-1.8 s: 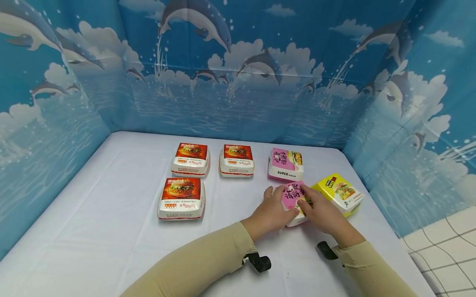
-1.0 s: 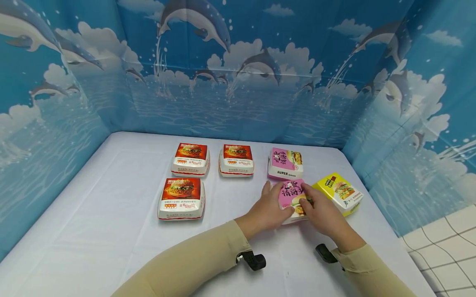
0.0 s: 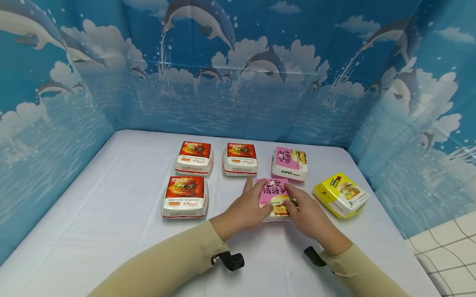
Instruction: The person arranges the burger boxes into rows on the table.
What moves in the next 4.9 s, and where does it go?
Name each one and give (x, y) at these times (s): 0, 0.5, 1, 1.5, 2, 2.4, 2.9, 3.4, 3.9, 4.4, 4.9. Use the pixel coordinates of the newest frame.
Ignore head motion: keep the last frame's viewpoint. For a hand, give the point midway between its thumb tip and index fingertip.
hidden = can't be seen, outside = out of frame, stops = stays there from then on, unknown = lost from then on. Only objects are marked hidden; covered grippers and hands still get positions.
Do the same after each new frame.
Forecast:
pink burger box: (276, 199) (259, 197) (250, 197) (246, 196) (244, 197) stops
left hand: (276, 192) (260, 189) (250, 187) (246, 188) stops
right hand: (290, 192) (274, 194) (265, 193) (260, 194) stops

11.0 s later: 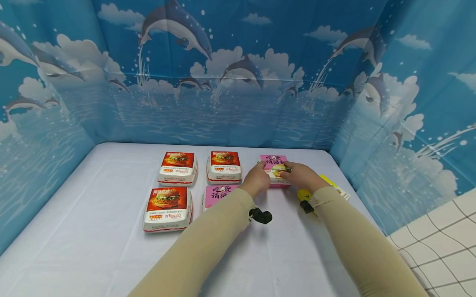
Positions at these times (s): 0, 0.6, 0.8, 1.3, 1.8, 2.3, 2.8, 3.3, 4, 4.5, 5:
left hand: (273, 169) (273, 168) (273, 168) (273, 168) (273, 168) (275, 166) (284, 166) (304, 172) (325, 194) (327, 196) (327, 197)
right hand: (290, 169) (290, 168) (290, 169) (290, 169) (291, 168) (293, 165) (303, 164) (323, 173) (333, 183) stops

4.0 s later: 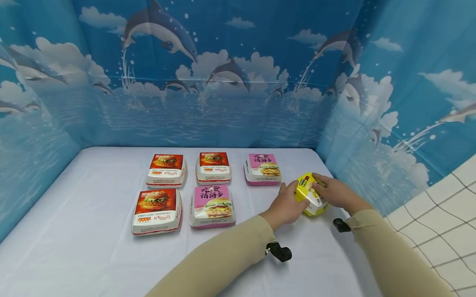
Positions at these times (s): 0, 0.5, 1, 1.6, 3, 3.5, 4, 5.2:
yellow burger box: (309, 195) (306, 195) (305, 196) (305, 195) (301, 197) (292, 198) (283, 200) (274, 201)
left hand: (311, 190) (314, 193) (313, 194) (313, 193) (307, 189) (298, 191) (287, 193) (276, 194)
right hand: (319, 180) (318, 180) (318, 180) (317, 180) (318, 183) (309, 187) (300, 191) (287, 200)

